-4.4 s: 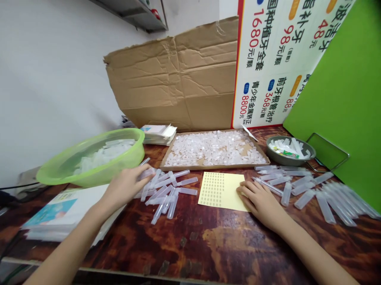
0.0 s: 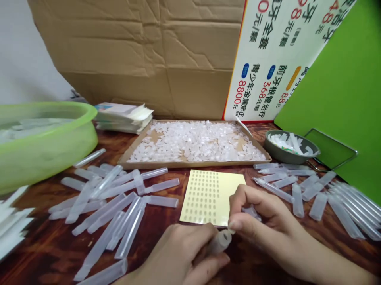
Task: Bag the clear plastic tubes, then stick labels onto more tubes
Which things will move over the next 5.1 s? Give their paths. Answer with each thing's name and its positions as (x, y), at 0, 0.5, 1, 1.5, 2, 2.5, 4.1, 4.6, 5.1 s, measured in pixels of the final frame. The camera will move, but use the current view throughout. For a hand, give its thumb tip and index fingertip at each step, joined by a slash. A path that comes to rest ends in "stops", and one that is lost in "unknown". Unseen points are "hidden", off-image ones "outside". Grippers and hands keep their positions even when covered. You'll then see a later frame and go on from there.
clear plastic tube: (219, 242) (218, 215) (216, 194) (210, 179) (205, 170) stops
clear plastic tube: (161, 201) (161, 201) (161, 201) (172, 192) (190, 210) (214, 235) hidden hidden hidden
left hand: (223, 261)/(220, 259) (226, 249)/(231, 256) unknown
right hand: (229, 217)/(238, 227) (213, 258)/(228, 268) (232, 170)/(235, 181) (236, 166)/(240, 169) (238, 178)/(240, 177) (238, 183)/(232, 189) outside unknown

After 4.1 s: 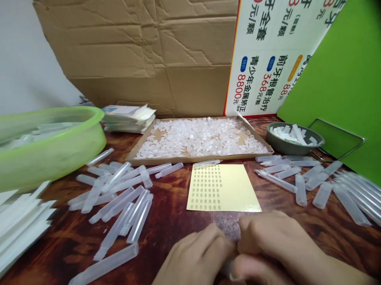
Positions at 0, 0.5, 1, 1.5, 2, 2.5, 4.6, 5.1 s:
clear plastic tube: hidden hidden hidden (228, 176) (225, 164) stops
clear plastic tube: (169, 170) (169, 170) (169, 170) (178, 172) (196, 200) (218, 228) hidden hidden

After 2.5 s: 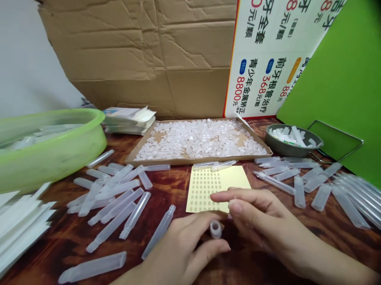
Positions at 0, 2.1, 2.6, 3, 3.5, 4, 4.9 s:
clear plastic tube: (215, 230) hidden hidden hidden (237, 190) (235, 166) (235, 166)
left hand: (226, 241)/(229, 226) (228, 252)/(226, 253) unknown
right hand: (229, 200)/(215, 202) (205, 261)/(229, 274) (216, 249)/(237, 263) unknown

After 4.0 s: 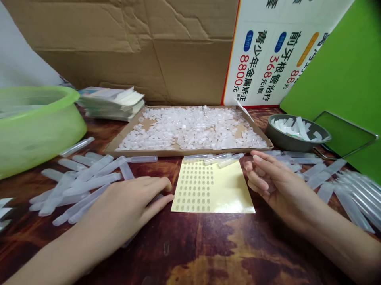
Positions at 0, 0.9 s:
right hand: (251, 155)/(254, 156) (231, 182)/(224, 186)

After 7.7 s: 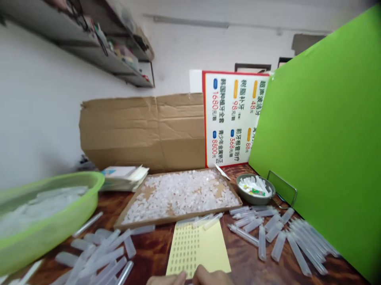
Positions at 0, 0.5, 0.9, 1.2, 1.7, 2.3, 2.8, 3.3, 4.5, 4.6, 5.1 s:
clear plastic tube: hidden outside (190, 270) (191, 255) (191, 237) stops
clear plastic tube: (142, 230) (142, 230) (142, 230) (142, 230) (142, 230) (158, 230) (173, 231) (190, 239) (198, 248) stops

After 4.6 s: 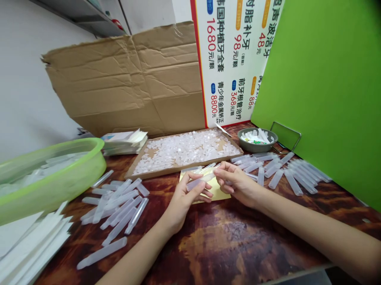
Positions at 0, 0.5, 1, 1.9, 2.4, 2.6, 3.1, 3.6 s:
clear plastic tube: (200, 181) (198, 180) (201, 182) (199, 182) (189, 189) (188, 191) (193, 192) (196, 196)
left hand: (206, 183)/(202, 181) (202, 182)/(198, 180) (205, 184)/(201, 182) (200, 179)/(197, 185) (193, 185)/(189, 187) (192, 185)/(188, 190) (200, 188)/(192, 194) (206, 190)/(199, 195)
right hand: (215, 171)/(221, 174) (218, 168)/(219, 171) (217, 165)/(227, 172) (211, 173)/(222, 187) (213, 186)/(214, 191) (213, 191)/(212, 192) (219, 190)/(221, 201) (217, 197)/(219, 201)

